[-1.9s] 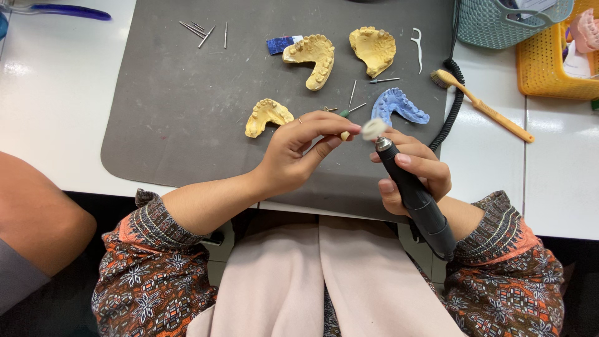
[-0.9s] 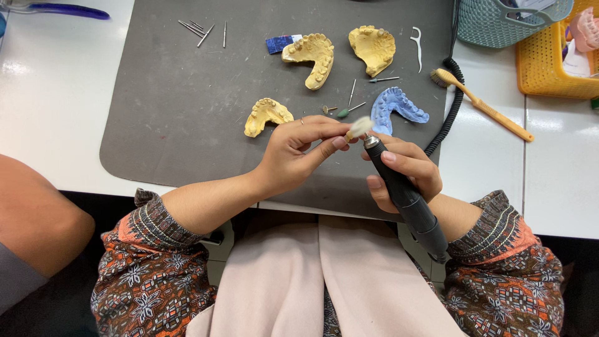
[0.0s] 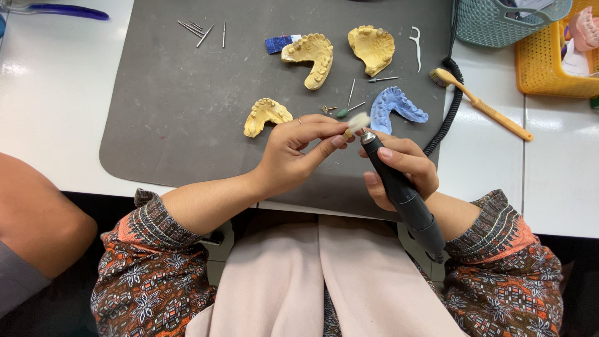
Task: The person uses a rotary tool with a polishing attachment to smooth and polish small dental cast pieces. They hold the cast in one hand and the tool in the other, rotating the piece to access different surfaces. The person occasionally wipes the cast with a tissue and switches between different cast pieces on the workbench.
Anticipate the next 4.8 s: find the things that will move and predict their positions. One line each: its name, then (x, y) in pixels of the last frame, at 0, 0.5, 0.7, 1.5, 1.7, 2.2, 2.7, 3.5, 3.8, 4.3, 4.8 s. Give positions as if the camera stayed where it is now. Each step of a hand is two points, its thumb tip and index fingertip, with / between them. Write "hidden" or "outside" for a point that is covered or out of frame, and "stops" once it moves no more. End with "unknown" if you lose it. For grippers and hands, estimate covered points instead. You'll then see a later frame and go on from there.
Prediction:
black rotary polishing handpiece: (401, 189) (401, 192) (405, 192) (403, 189) (402, 188) (404, 186) (406, 185) (407, 183) (407, 180) (421, 184) (415, 188)
right hand: (368, 172)/(387, 150) (367, 174)/(385, 153) (372, 174)/(390, 153) (368, 172)/(388, 150) (369, 172)/(389, 149) (371, 169)/(389, 147) (372, 166)/(391, 146) (373, 165)/(392, 146) (373, 162)/(393, 141) (390, 170)/(411, 150) (382, 178)/(403, 161)

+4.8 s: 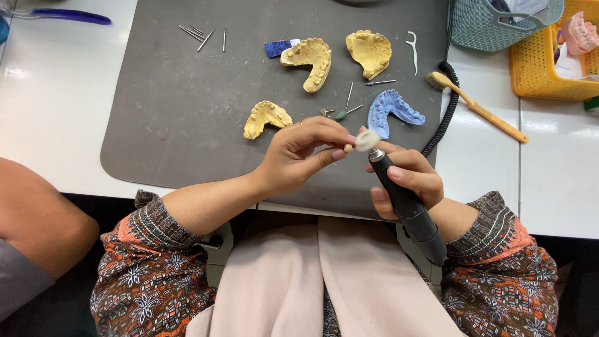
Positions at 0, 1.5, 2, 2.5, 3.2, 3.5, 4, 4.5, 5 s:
black rotary polishing handpiece: (406, 200) (398, 191) (397, 188) (399, 184) (399, 182) (400, 183) (402, 180) stops
small beige dental bridge: (348, 148) (343, 135) (342, 131) (343, 130) (344, 128) (344, 127) (346, 125) stops
left hand: (341, 155)/(352, 141) (340, 144)/(341, 131) (339, 141)/(340, 128) (340, 140)/(342, 128) (341, 138)/(343, 125) (341, 136)/(343, 123) (343, 134)/(346, 120) stops
right hand: (375, 189)/(394, 173) (364, 171)/(380, 152) (363, 170)/(381, 152) (365, 166)/(383, 149) (367, 163)/(384, 146) (366, 164)/(383, 146) (369, 162)/(387, 143) stops

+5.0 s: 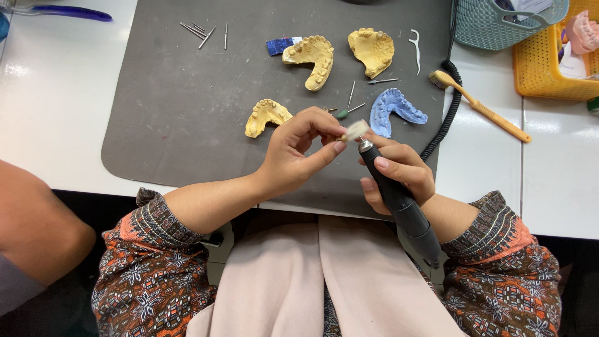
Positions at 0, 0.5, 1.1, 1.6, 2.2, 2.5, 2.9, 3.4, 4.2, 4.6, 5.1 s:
black rotary polishing handpiece: (398, 195) (400, 195) (402, 190) (404, 190) (404, 189) (404, 189) (406, 185) (415, 186) (414, 185) (407, 184) (404, 183)
small beige dental bridge: (343, 139) (346, 137) (347, 135) (349, 134) stops
right hand: (365, 176)/(382, 159) (366, 176)/(383, 160) (369, 172)/(386, 155) (370, 173)/(388, 156) (372, 172)/(389, 155) (372, 170)/(389, 154) (374, 169)/(391, 152) (382, 173)/(404, 154) (383, 170)/(404, 151) (375, 170)/(394, 154) (370, 169)/(386, 154)

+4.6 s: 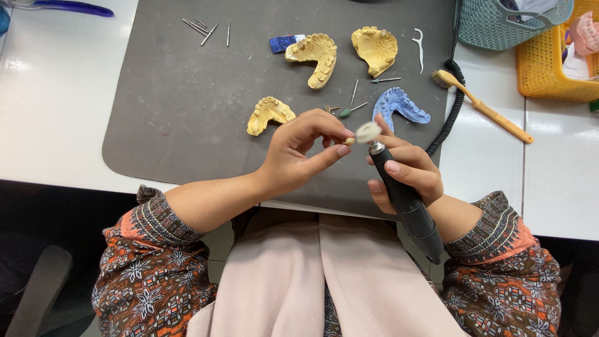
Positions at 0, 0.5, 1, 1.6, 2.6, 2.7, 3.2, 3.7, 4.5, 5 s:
black rotary polishing handpiece: (403, 195) (400, 194) (399, 197) (401, 195) (417, 175) (416, 176) (407, 187) (405, 187) stops
small beige dental bridge: (350, 141) (348, 139) (348, 141) (349, 141) (347, 130) (346, 130) stops
left hand: (344, 151)/(348, 138) (344, 150)/(346, 135) (344, 151)/(346, 137) (344, 151)/(346, 137) (345, 141)/(345, 127) (345, 142)/(348, 122) (345, 141)/(346, 121) stops
right hand: (372, 179)/(390, 165) (366, 178)/(382, 164) (367, 182)/(382, 168) (368, 177)/(386, 163) (384, 153)/(405, 132) (383, 154)/(404, 133) (375, 167)/(390, 147) (371, 171)/(387, 151) (366, 171)/(381, 153) (367, 171)/(381, 153)

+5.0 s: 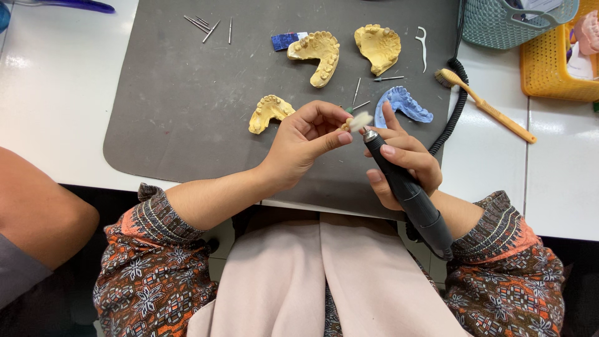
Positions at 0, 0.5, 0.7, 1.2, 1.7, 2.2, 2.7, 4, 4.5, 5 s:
black rotary polishing handpiece: (407, 187) (413, 183) (405, 185) (405, 187) (403, 187) (413, 179) (407, 182) (405, 172) (411, 175) (413, 177)
small beige dental bridge: (346, 125) (347, 126) (348, 128) (347, 129) (347, 130) (350, 127) (343, 127) (355, 140) (359, 138) (362, 140)
left hand: (345, 137)/(346, 119) (345, 137)/(347, 121) (345, 137)/(348, 120) (345, 137)/(348, 120) (345, 137)/(348, 120) (344, 135)/(349, 122) (338, 125)/(343, 123) (350, 145)/(351, 99) (346, 144)/(348, 101) (348, 148)/(351, 108)
right hand: (371, 169)/(386, 151) (382, 161)/(400, 142) (371, 168)/(389, 148) (368, 169)/(385, 149) (367, 171)/(383, 154) (382, 154)/(399, 136) (373, 161)/(390, 139) (360, 146)/(378, 136) (366, 149)/(396, 140) (369, 150)/(397, 143)

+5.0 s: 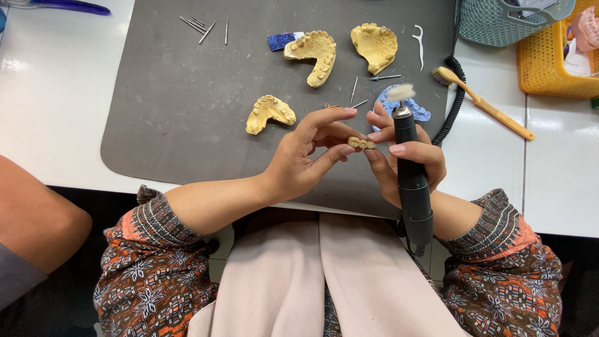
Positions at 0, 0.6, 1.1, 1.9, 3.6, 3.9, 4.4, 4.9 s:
black rotary polishing handpiece: (412, 180) (418, 179) (407, 172) (431, 130) (337, 123) (354, 126) stops
small beige dental bridge: (361, 143) (368, 145) (358, 138) (258, 45) stops
white tissue: hidden hidden hidden outside hidden (399, 29) (382, 79) (401, 71)
left hand: (348, 152)/(350, 112) (352, 162)/(358, 117) (347, 147)/(350, 108) (267, 40)/outside unknown
right hand: (369, 153)/(396, 146) (377, 155)/(402, 145) (366, 146)/(388, 135) (398, 102)/(414, 91) (344, 104)/(327, 84) (378, 78)/(379, 45) (372, 86)/(369, 71) (389, 82)/(385, 68)

